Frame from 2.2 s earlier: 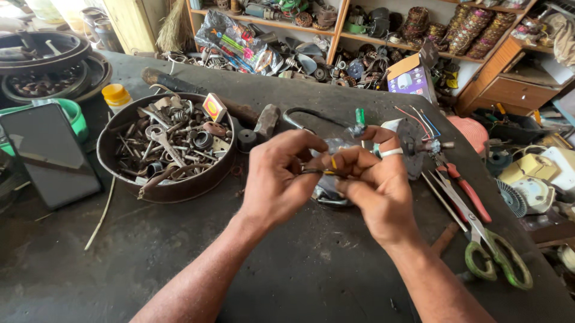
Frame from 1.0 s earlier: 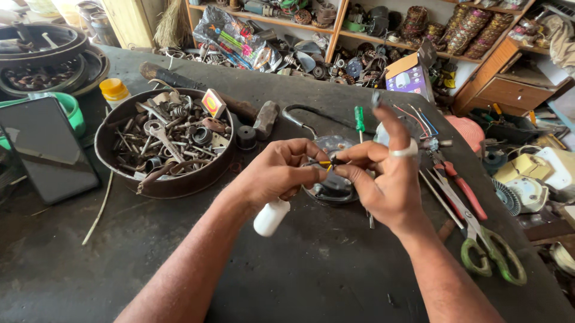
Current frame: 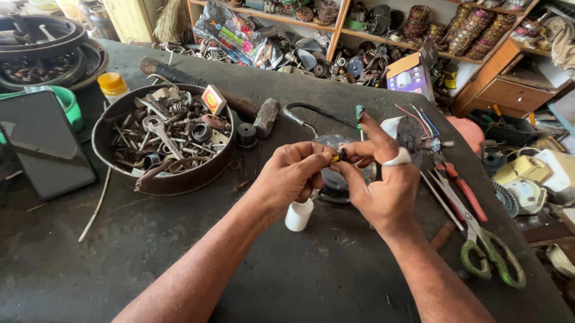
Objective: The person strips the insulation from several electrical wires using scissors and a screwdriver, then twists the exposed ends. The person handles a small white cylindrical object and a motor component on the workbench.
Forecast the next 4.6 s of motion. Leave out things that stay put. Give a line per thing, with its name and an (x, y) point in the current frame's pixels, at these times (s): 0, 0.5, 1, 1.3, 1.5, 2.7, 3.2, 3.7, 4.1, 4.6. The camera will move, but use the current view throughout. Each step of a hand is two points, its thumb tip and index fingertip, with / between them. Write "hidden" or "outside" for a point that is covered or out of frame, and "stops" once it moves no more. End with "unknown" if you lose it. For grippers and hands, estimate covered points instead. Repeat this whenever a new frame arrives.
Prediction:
green-handled scissors: (474, 227) (474, 227) (474, 227) (474, 227) (474, 227) (402, 244) (414, 242) (421, 240) (412, 238) (417, 243)
white cylindrical capacitor: (298, 214) (300, 216) (303, 213) (300, 215) (308, 218) hidden hidden (349, 210) (352, 214) hidden
black motor cable with yellow wires: (332, 159) (338, 160) (336, 161) (329, 167) (338, 186) (382, 186) (390, 197) (392, 203) (392, 211) (391, 213)
scrap of black insulating tape: (360, 111) (391, 117) hidden hidden hidden hidden hidden hidden hidden hidden
left hand: (328, 151)/(332, 162) (331, 155)/(334, 164) (327, 155)/(325, 167) (319, 164)/(321, 174) (333, 175)/(335, 189) (374, 197)/(378, 182) (377, 206)/(389, 196) (380, 210)/(390, 200) (382, 216)/(394, 210) (376, 217)/(389, 208)
right hand: (337, 159)/(361, 117) (389, 138)/(392, 117) (496, 109)/(479, 124) (574, 149)/(537, 136) (566, 135)/(547, 139) (374, 263)/(410, 261) (406, 268)/(429, 273) (414, 265)/(432, 263) (401, 264)/(423, 268) (413, 264)/(431, 270)

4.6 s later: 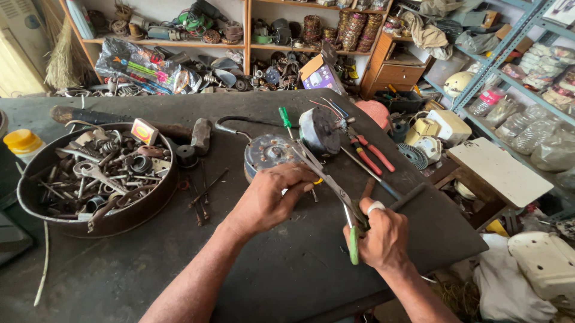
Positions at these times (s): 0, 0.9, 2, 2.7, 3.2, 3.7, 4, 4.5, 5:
green-handled scissors: (345, 199) (397, 171) (325, 155) (336, 150) (370, 177) (349, 198) (347, 197) (418, 176) (359, 180)
white cylindrical capacitor: hidden hidden (260, 218) (257, 219) (261, 226) (266, 232) (269, 233) (270, 234) (259, 231)
black motor cable with yellow wires: (317, 181) (305, 170) (294, 166) (302, 174) (309, 185) (305, 187) (313, 182) (314, 179) (303, 175)
left hand: (308, 188)/(315, 178) (300, 179)/(302, 170) (286, 169)/(291, 166) (301, 186)/(306, 167) (309, 197)/(311, 178) (309, 193)/(313, 183) (311, 193)/(313, 182) (312, 191)/(310, 180) (301, 184)/(301, 170)
right hand: (349, 218)/(363, 218) (378, 197)/(386, 197) (293, 183)/(302, 170) (303, 186)/(311, 174) (359, 207)/(379, 192) (357, 221)/(371, 208) (356, 221)/(370, 205) (394, 192)/(398, 191) (353, 220)/(383, 213)

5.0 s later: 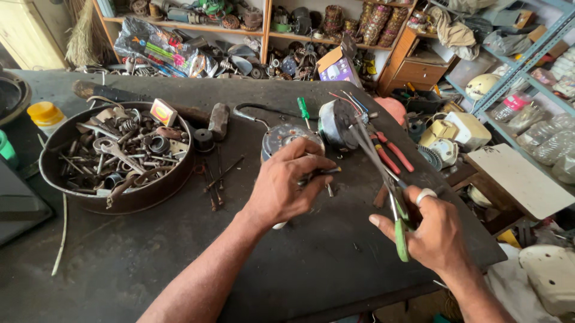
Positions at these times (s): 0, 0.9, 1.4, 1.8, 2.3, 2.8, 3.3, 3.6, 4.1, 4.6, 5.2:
green-handled scissors: (386, 179) (347, 193) (343, 193) (345, 197) (378, 164) (368, 176) (382, 178) stops
white cylindrical capacitor: (280, 223) (274, 201) (270, 204) (274, 204) (284, 203) (273, 198) (267, 177) (287, 176) (319, 175) (302, 181) (303, 177)
black motor cable with yellow wires: (329, 170) (323, 172) (327, 185) (323, 186) (313, 155) (277, 140) (268, 132) (262, 150) (273, 139) (296, 144) (288, 132)
left hand: (326, 179)/(328, 164) (317, 174)/(315, 169) (319, 184)/(315, 176) (318, 182)/(314, 176) (310, 162)/(306, 155) (274, 145)/(279, 136) (262, 137)/(264, 126) (265, 129)/(270, 129) (281, 150)/(282, 139) (298, 155)/(289, 125) (284, 137)/(287, 127)
right hand: (374, 220)/(406, 216) (352, 236)/(360, 220) (355, 233)/(348, 205) (349, 225)/(351, 211) (364, 195)/(398, 170) (378, 179)/(385, 155) (287, 145)/(283, 146) (297, 121)/(298, 124) (312, 134)/(309, 133) (330, 127)/(329, 124) (311, 140)/(309, 137)

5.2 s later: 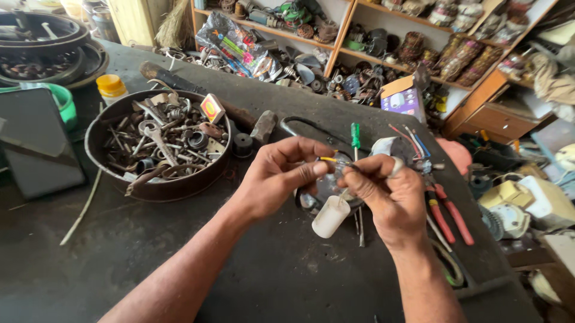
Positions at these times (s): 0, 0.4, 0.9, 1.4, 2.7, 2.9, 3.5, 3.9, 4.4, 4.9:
white cylindrical capacitor: (331, 216) (339, 211) (336, 212) (341, 210) (341, 217) (345, 216) (347, 216) (330, 230) (291, 280) (302, 257)
black motor cable with yellow wires: (327, 161) (330, 167) (326, 171) (327, 168) (333, 167) (334, 166) (332, 165) (325, 172) (287, 196) (286, 204)
left hand: (321, 165)/(328, 155) (330, 173)/(331, 164) (338, 184)/(339, 168) (336, 181)/(334, 167) (328, 166)/(322, 172) (327, 164)/(325, 173) (321, 161)/(326, 169) (318, 163)/(322, 168) (308, 146)/(299, 159) (316, 157)/(302, 164)
right hand: (351, 176)/(350, 173) (355, 178)/(358, 172) (354, 175)/(359, 175) (356, 173)/(365, 174) (349, 173)/(347, 171) (352, 169)/(345, 173) (361, 168)/(348, 169) (333, 183)/(329, 192) (282, 216)/(290, 241) (278, 233)/(302, 256)

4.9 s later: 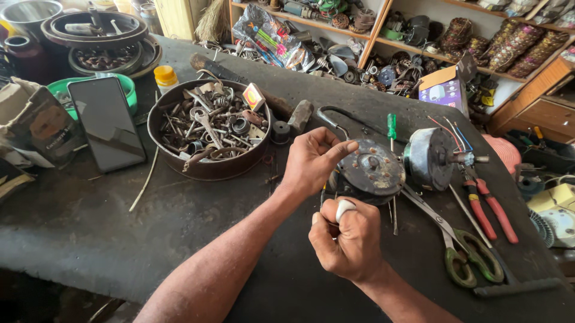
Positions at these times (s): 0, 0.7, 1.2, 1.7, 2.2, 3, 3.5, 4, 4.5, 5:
green-handled scissors: (442, 224) (442, 224) (442, 224) (442, 224) (442, 224) (442, 224) (442, 224) (442, 224) (442, 224) (455, 235)
white cylindrical capacitor: (339, 238) (354, 212) (357, 208) (343, 210) (345, 215) (365, 208) (366, 212) (356, 210) (370, 208) (371, 224)
black motor cable with yellow wires: (323, 188) (346, 147) (342, 148) (356, 165) (359, 169) (367, 171) (367, 166) (376, 165) (346, 173) (369, 162)
short dark insulation piece: hidden (383, 143) (384, 148) (383, 150) (392, 157) hidden hidden hidden hidden hidden
left hand: (353, 146)/(339, 153) (344, 129)/(343, 139) (370, 183)/(364, 153) (376, 169)/(372, 175) (381, 172)/(371, 181) (378, 173)/(374, 180) (373, 168)/(369, 177) (366, 162)/(362, 174) (347, 152)/(359, 163) (364, 165)/(365, 156)
right hand: (317, 214)/(339, 236) (382, 173)/(369, 180) (378, 160)/(361, 158) (394, 142)/(386, 148) (405, 141)/(398, 149) (501, 137)/(507, 135) outside (424, 179)/(423, 157) (423, 154)/(420, 146) (470, 279)/(491, 257)

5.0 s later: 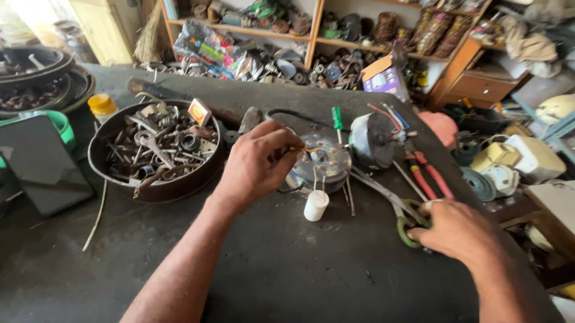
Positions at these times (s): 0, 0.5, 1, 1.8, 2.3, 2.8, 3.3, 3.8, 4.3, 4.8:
green-handled scissors: (396, 201) (431, 224) (349, 183) (365, 180) (434, 207) (423, 204) stops
white cylindrical capacitor: (315, 205) (296, 206) (297, 209) (300, 205) (310, 202) (308, 202) (312, 205) (310, 203) (310, 195) (314, 188)
black motor cable with yellow wires: (304, 151) (295, 131) (312, 150) (322, 154) (323, 149) (305, 119) (308, 144) (275, 144) (288, 132) (292, 128)
left hand: (299, 155)/(299, 146) (291, 140)/(291, 130) (312, 157)/(310, 152) (316, 165)/(317, 160) (316, 159)/(317, 156) (301, 121)/(300, 122) (311, 143)/(308, 143) (293, 162)/(284, 147) (291, 137)/(289, 149) (292, 134)/(292, 141)
right hand: (414, 236)/(429, 213) (439, 255)/(455, 240) (350, 224)/(371, 200) (354, 222)/(386, 192) (450, 241)/(455, 211) (335, 124)/(337, 121) (320, 142)/(315, 131) (445, 104)/(412, 97) (310, 157)/(309, 150) (323, 142)/(321, 140)

